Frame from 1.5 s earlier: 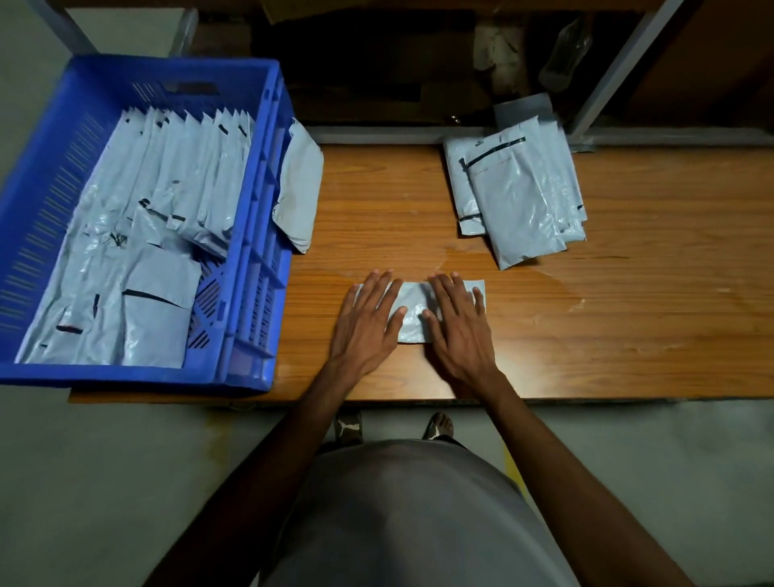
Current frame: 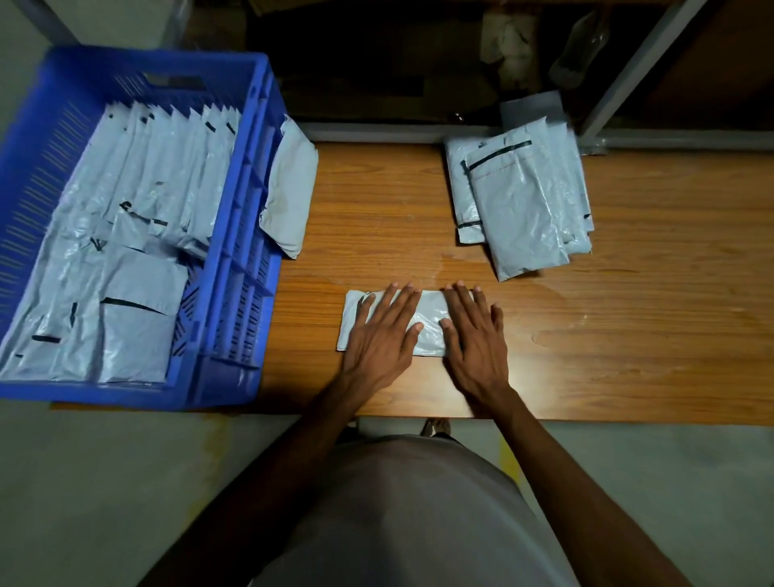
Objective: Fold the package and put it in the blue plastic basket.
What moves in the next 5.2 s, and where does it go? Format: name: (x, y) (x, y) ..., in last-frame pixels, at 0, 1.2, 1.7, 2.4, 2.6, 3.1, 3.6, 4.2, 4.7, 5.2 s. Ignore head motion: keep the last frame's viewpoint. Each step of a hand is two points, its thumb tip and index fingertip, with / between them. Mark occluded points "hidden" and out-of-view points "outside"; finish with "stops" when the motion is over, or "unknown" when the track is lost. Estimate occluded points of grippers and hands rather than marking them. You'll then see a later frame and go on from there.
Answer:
white plastic mailer package: (417, 322) (417, 318) (404, 326) (150, 218) (88, 230) (106, 279) (136, 297) (164, 303) (166, 300) (153, 295)
left hand: (415, 323)/(413, 291) (402, 317)/(406, 284) (387, 319)/(386, 302) (87, 230)/(70, 230) (15, 249)/(3, 228) (47, 310)/(33, 306) (77, 314)/(63, 309) (132, 341)/(91, 313) (138, 322)/(96, 306) (77, 265)/(63, 251)
right hand: (451, 319)/(454, 287) (447, 320)/(447, 287) (448, 319)/(440, 305) (199, 162)/(142, 142) (128, 177)/(69, 166) (83, 230)/(56, 234) (100, 243)/(78, 248) (140, 254)/(119, 265) (141, 259)/(123, 268) (135, 212)/(103, 199)

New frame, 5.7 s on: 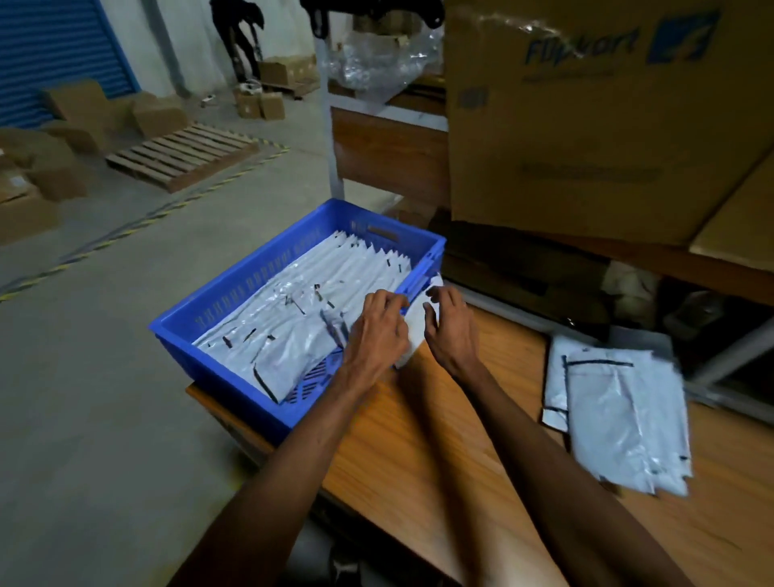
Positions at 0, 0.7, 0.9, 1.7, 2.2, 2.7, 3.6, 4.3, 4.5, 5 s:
white plastic mailer package: (417, 317) (417, 317) (417, 317) (478, 417) (478, 449) (473, 445) (471, 444) (465, 439) (465, 436) (470, 443)
left hand: (397, 321)/(402, 307) (413, 360)/(398, 355) (414, 369)/(405, 371) (431, 451)/(438, 450) (448, 439)/(435, 409) (470, 446)/(469, 412) (470, 443)/(470, 410) (450, 443)/(453, 409) stops
right hand: (429, 308)/(429, 297) (444, 373)/(448, 367) (447, 385)/(450, 378) (490, 483)/(495, 462) (506, 484)/(513, 458) (496, 461)/(507, 431) (495, 459)/(503, 430) (473, 447)/(480, 416) (471, 446)/(479, 415) (489, 441)/(499, 415)

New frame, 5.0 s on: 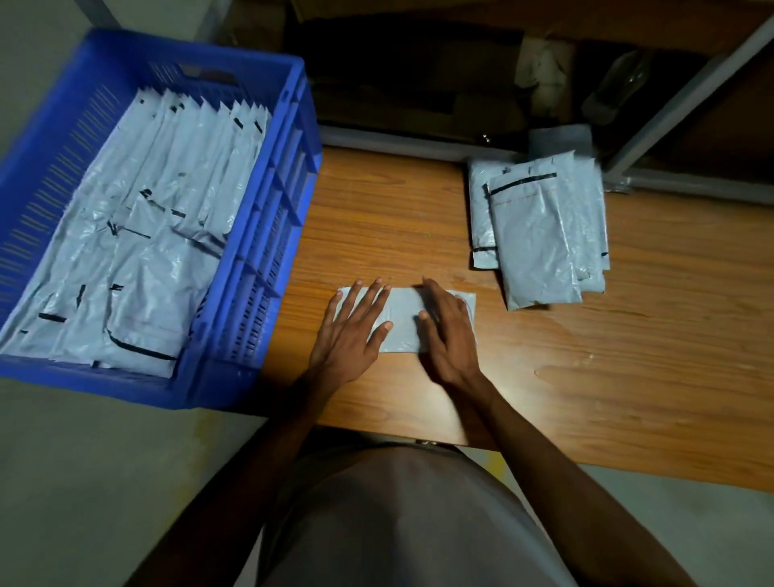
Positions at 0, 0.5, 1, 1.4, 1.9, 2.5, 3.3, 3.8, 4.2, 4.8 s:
white plastic mailer package: (405, 320) (410, 329) (408, 327) (408, 326) (408, 323) (399, 342) (402, 329) (400, 334) (402, 330) (406, 329)
left hand: (387, 323)/(383, 288) (398, 320)/(405, 291) (395, 353)/(402, 323) (409, 328)/(406, 291) (410, 326)/(408, 289) (388, 332)/(374, 313) (395, 316)/(388, 280) (392, 320)/(381, 285) (393, 351)/(384, 315) (388, 361)/(362, 326)
right hand: (424, 310)/(428, 279) (432, 325)/(431, 300) (434, 351)/(439, 326) (432, 329)/(438, 294) (431, 328)/(438, 293) (430, 349)/(431, 331) (416, 311)/(415, 278) (419, 321)/(419, 286) (415, 352)/(416, 316) (407, 346)/(422, 330)

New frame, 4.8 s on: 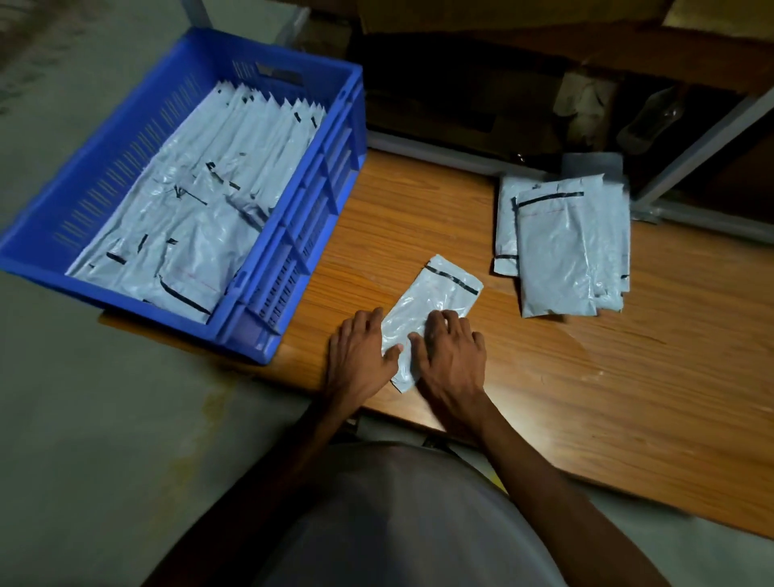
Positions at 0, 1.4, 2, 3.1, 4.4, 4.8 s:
white plastic mailer package: (421, 318) (160, 203) (164, 225) (211, 260) stops
left hand: (399, 345)/(380, 311) (138, 224)/(125, 198) (158, 239)/(143, 226) (214, 284)/(175, 267) (374, 153)/(366, 119) (503, 234)/(506, 206)
right hand: (420, 333)/(435, 323) (171, 151)/(151, 151) (178, 190)/(161, 188) (232, 240)/(206, 234) (413, 154)/(411, 126) (538, 252)/(545, 235)

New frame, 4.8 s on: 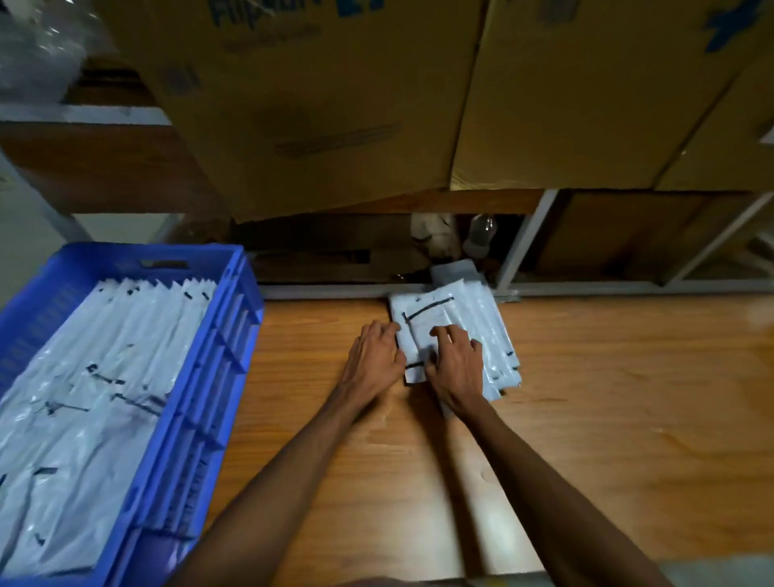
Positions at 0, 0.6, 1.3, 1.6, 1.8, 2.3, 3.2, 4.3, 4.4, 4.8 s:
white plastic mailer package: (445, 333) (437, 361) (393, 460) stops
left hand: (402, 351)/(396, 326) (423, 359)/(399, 343) (373, 454)/(366, 424) (372, 449)/(370, 415) (371, 450)/(370, 415) (373, 450)/(370, 416) (394, 457)/(392, 418) (370, 453)/(365, 417) stops
right hand: (435, 358)/(437, 341) (454, 403)/(459, 368) (399, 453)/(399, 422) (396, 452)/(400, 418) (395, 453)/(401, 416) (395, 453)/(399, 416) (417, 459)/(422, 422) (401, 460)/(405, 424) stops

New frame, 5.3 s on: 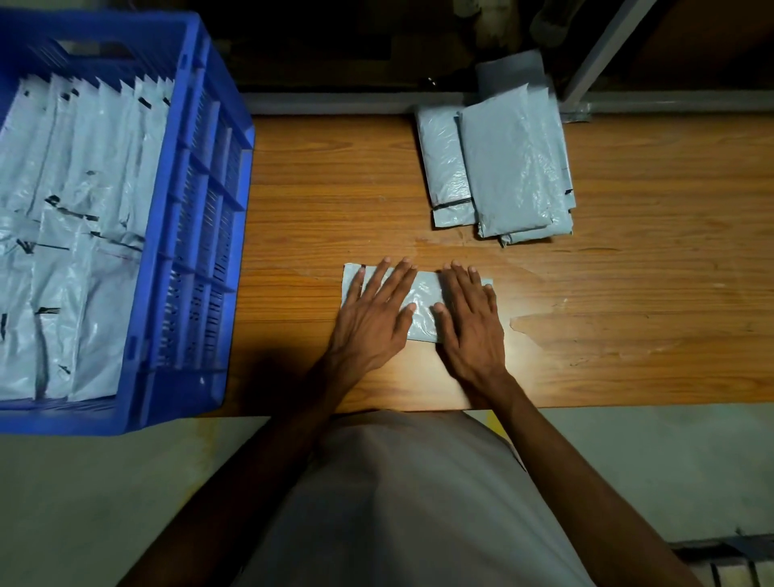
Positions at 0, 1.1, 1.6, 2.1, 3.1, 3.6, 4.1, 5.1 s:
white plastic mailer package: (418, 305) (420, 304) (402, 334) (196, 302) (62, 320) (62, 281) (92, 302) (106, 332)
left hand: (408, 304)/(408, 266) (405, 301)/(408, 265) (390, 316)/(396, 296) (140, 239)/(156, 214) (63, 276)/(79, 275) (46, 220)/(78, 222) (75, 241)/(115, 245) (76, 289)/(67, 290)
right hand: (444, 303)/(451, 269) (442, 305)/(450, 270) (428, 330)/(432, 310) (181, 308)/(206, 287) (54, 328)/(75, 318) (51, 334)/(69, 321) (81, 328)/(98, 343) (100, 332)/(135, 325)

